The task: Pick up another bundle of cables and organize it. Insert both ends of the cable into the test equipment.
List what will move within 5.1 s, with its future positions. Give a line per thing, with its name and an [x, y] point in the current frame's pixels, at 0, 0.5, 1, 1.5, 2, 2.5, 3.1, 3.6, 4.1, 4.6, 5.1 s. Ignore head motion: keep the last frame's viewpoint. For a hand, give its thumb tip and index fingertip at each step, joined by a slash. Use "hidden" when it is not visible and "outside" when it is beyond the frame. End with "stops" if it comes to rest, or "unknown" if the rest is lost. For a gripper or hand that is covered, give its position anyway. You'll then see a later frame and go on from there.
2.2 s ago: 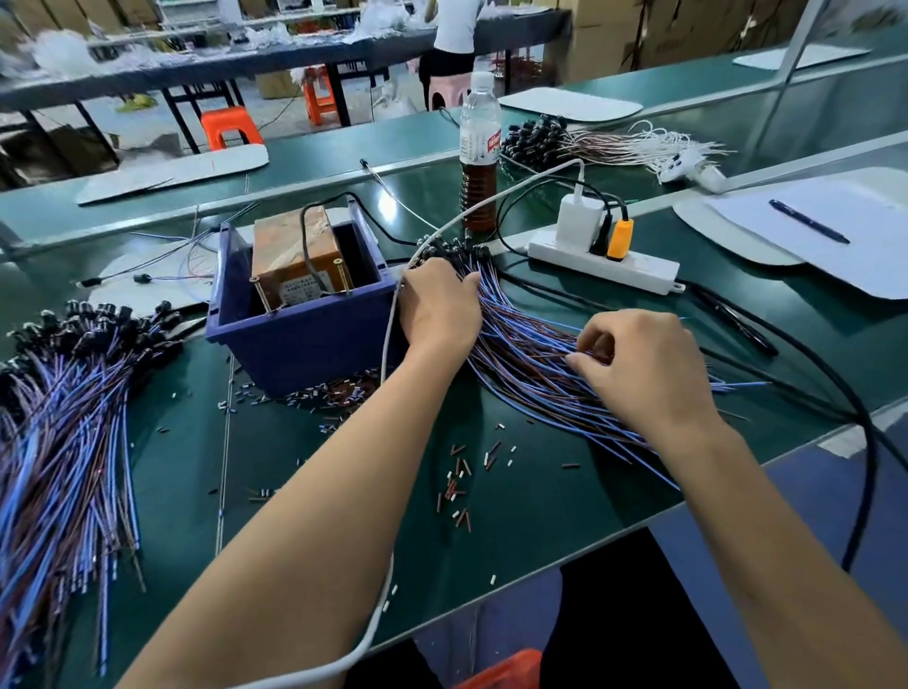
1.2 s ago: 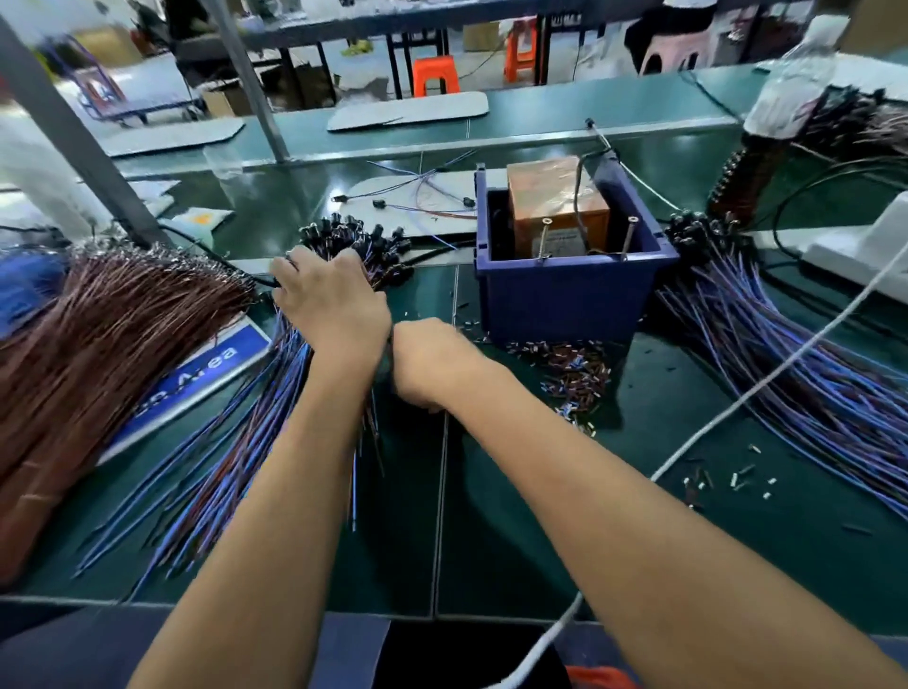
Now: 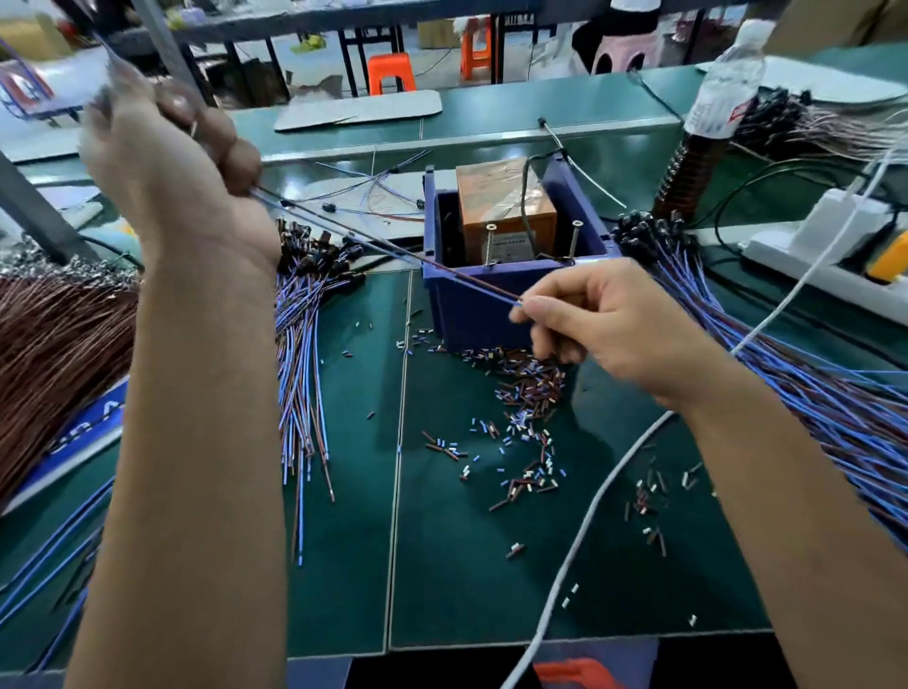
blue and brown lamp cable: [355, 237] [586, 306] [533, 330] [516, 322] [528, 323] [528, 309] [517, 390] [525, 390] [522, 391] [532, 385] outside
right hand: [526, 303]/[518, 323] [571, 319]/[574, 342] [565, 336]/[563, 340] [579, 325]/[577, 317] [569, 320]/[568, 330] [553, 320]/[551, 308] [618, 261]/[611, 270] [602, 258]/[590, 250] [600, 262]/[585, 257] [627, 261]/[613, 249] outside

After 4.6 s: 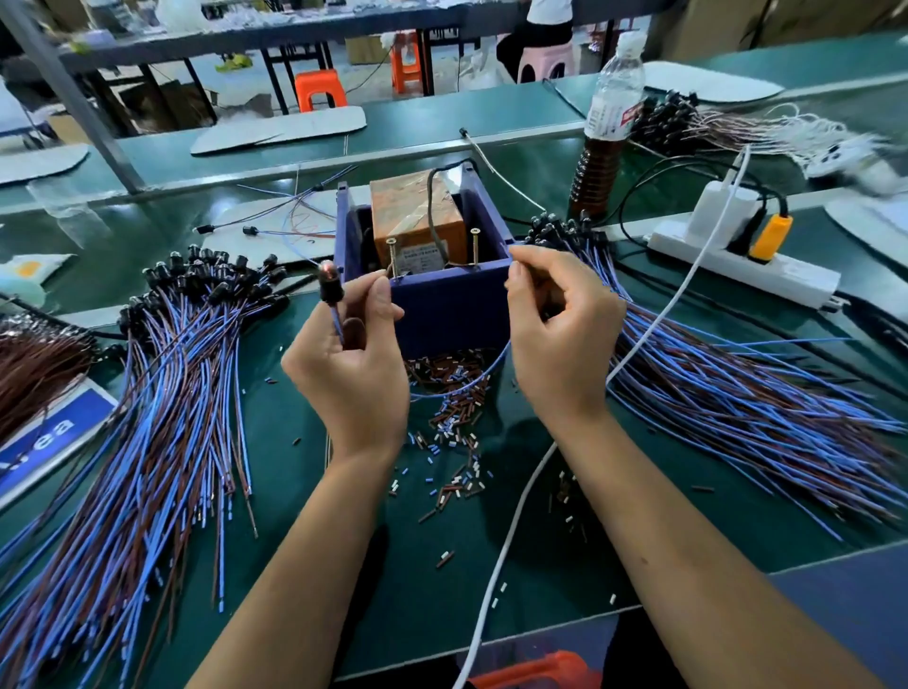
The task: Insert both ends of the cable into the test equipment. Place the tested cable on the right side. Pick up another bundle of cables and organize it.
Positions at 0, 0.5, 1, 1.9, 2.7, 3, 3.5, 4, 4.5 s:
blue and brown lamp cable: [451, 392] [810, 310] [694, 307] [649, 318] hidden hidden hidden hidden hidden
blue and brown lamp cable: hidden hidden hidden hidden hidden hidden [241, 271] [407, 351] [463, 324]
left hand: [376, 286]/[385, 288] [799, 348]/[798, 359] [648, 271]/[669, 253] [613, 298]/[591, 318] [204, 328]/[166, 314] [203, 305]/[187, 312] unknown
right hand: [527, 263]/[514, 253] outside/[900, 225] [700, 308]/[705, 326] [671, 325]/[681, 326] [250, 403]/[259, 402] [244, 397]/[266, 395] [260, 295]/[235, 329] [456, 336]/[455, 337] [470, 331]/[472, 332]

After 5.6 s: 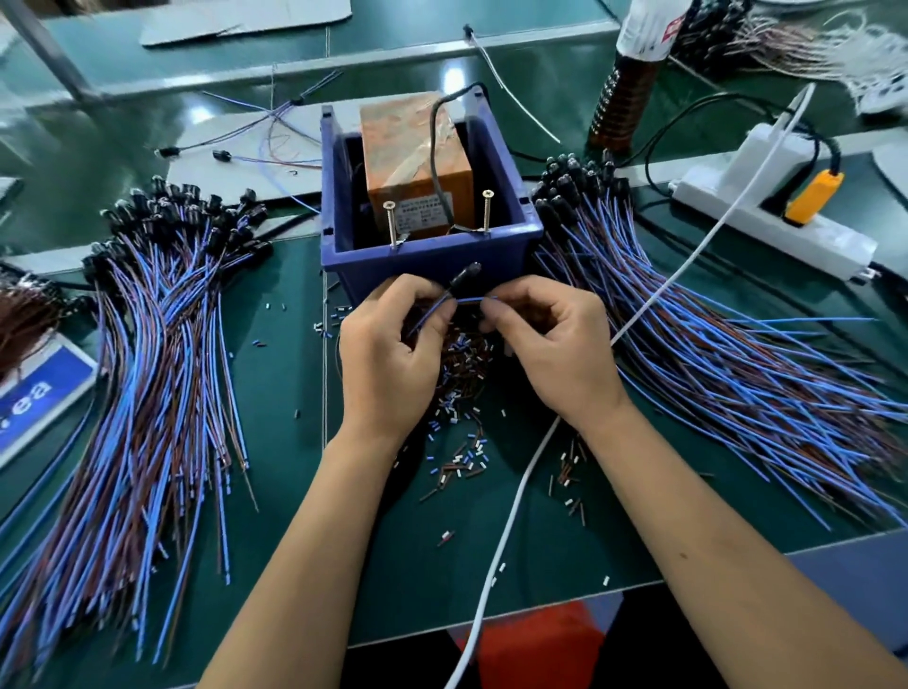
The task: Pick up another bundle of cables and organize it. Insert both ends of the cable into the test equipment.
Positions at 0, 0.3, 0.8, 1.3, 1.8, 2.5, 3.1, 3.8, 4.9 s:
blue and brown lamp cable: [440, 303] [436, 311] [430, 305] [433, 301] [445, 303] [426, 341] [435, 349] [473, 350] [693, 259]
left hand: [442, 300]/[438, 304] [448, 305]/[447, 313] [440, 304]/[440, 316] [444, 299]/[446, 312] [459, 293]/[463, 309] [359, 276]/[368, 262] [371, 275]/[375, 239] [404, 235]/[421, 215] [630, 196]/[648, 188]
right hand: [488, 303]/[482, 305] [491, 297]/[485, 302] [535, 270]/[527, 272] [481, 306]/[481, 302] [480, 303]/[477, 294] [547, 231]/[534, 237] [522, 243]/[506, 229] [577, 227]/[573, 207] [708, 257]/[697, 257]

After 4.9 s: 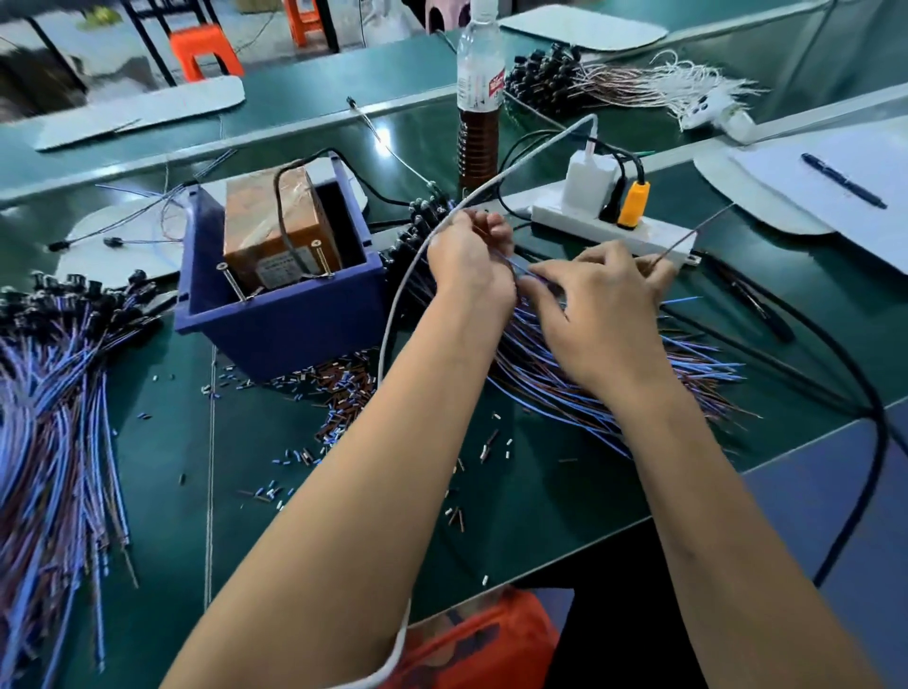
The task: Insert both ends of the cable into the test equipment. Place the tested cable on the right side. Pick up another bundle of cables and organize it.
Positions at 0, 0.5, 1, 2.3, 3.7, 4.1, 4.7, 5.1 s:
blue and brown lamp cable: [528, 270] [531, 298] [510, 306] hidden hidden hidden hidden hidden
blue and brown lamp cable: hidden hidden hidden hidden [99, 430] [57, 399] [188, 419] [325, 331]
left hand: [471, 224]/[476, 217] [439, 207]/[448, 213] [442, 246]/[445, 253] [36, 395]/outside [10, 377]/[14, 384] [16, 266]/[62, 272] [69, 240]/[123, 272] [329, 332]/[319, 339]
right hand: [528, 267]/[530, 269] [603, 263]/[627, 265] [516, 325]/[532, 319] [71, 473]/[89, 431] [107, 382]/[83, 406] [34, 317]/[8, 340] [337, 348]/[328, 361] [343, 359]/[351, 359]

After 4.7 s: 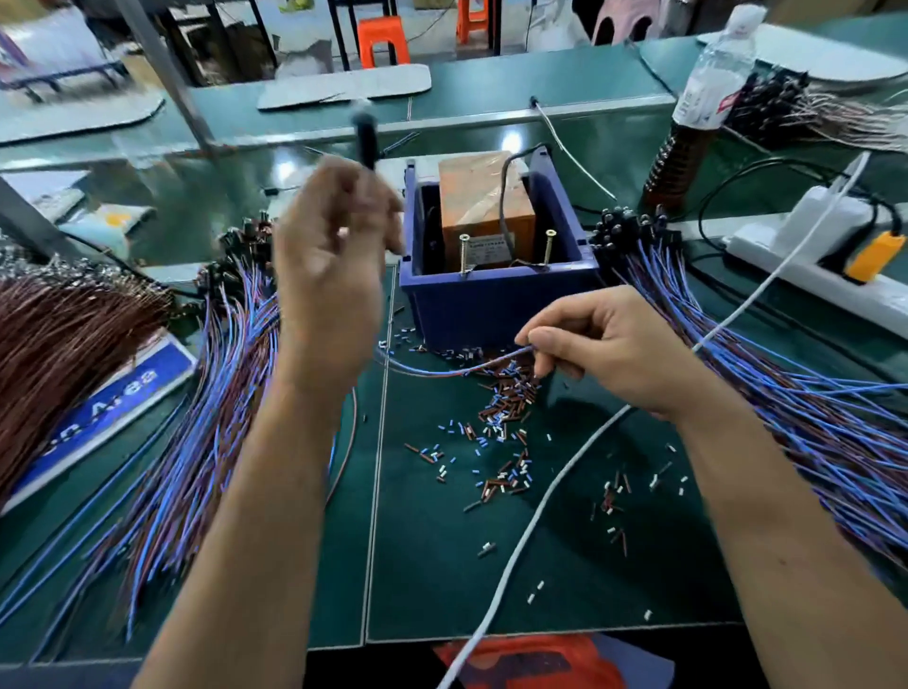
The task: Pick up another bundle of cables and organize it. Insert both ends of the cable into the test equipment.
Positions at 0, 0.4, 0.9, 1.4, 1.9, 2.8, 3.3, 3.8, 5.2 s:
blue and brown lamp cable: [404, 368] [526, 318] [514, 339] [506, 333] [495, 328] [494, 412] [503, 408] [504, 408] [739, 308]
left hand: [377, 190]/[397, 226] [538, 321]/[518, 324] [534, 342]/[515, 364] [521, 351]/[513, 367] [507, 337]/[500, 361] [435, 300]/[438, 278] [436, 303]/[443, 284] [438, 303]/[448, 284] [699, 261]/[715, 253]
right hand: [533, 337]/[523, 347] [533, 349]/[539, 351] [532, 342]/[540, 348] [553, 334]/[546, 321] [552, 322]/[544, 334] [575, 301]/[567, 297] [577, 271]/[565, 260] [578, 273]/[565, 260] [732, 311]/[725, 342]

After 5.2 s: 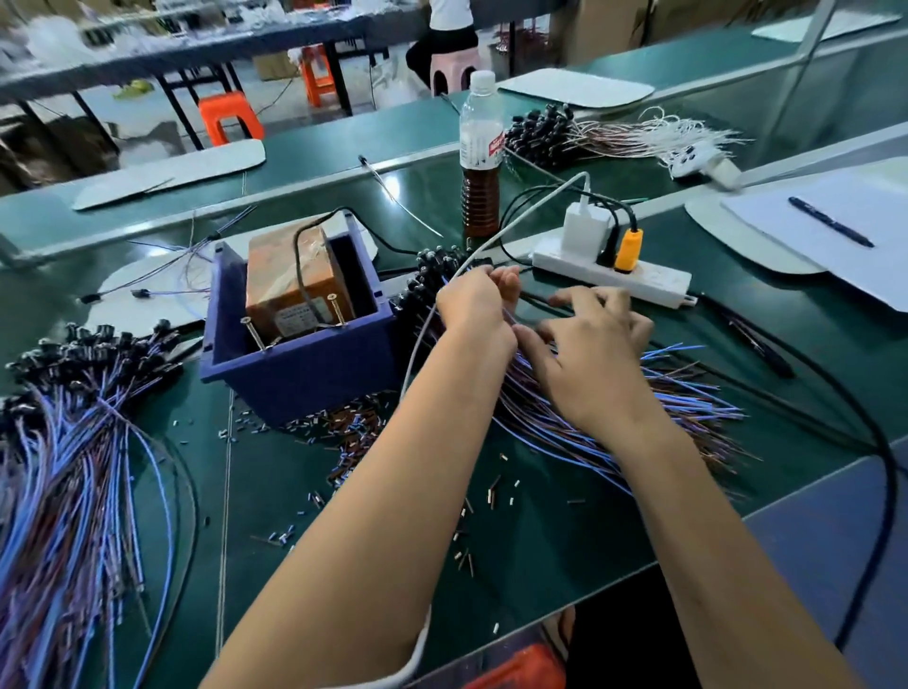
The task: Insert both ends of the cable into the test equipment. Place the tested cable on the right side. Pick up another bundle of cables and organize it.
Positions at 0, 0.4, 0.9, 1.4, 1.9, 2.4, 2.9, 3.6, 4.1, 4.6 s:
blue and brown lamp cable: [528, 318] [512, 333] [511, 345] hidden hidden hidden hidden hidden hidden hidden
blue and brown lamp cable: hidden hidden hidden hidden hidden [105, 448] [147, 422] [344, 381] [335, 385] [343, 394]
left hand: [493, 284]/[497, 277] [467, 277]/[462, 296] [481, 299]/[457, 325] [348, 413]/[345, 436] [113, 416]/[87, 434] outside/[40, 360] [8, 316]/[47, 332] [335, 386]/[334, 399] [332, 395]/[331, 412] [340, 410]/[336, 429]
right hand: [514, 325]/[527, 349] [528, 344]/[545, 358] [533, 389]/[566, 382] [338, 391]/[361, 396] [142, 485]/[159, 459] [81, 437]/[87, 450] [324, 391]/[323, 410] [349, 395]/[348, 401] [361, 379]/[357, 400] [355, 395]/[351, 392]

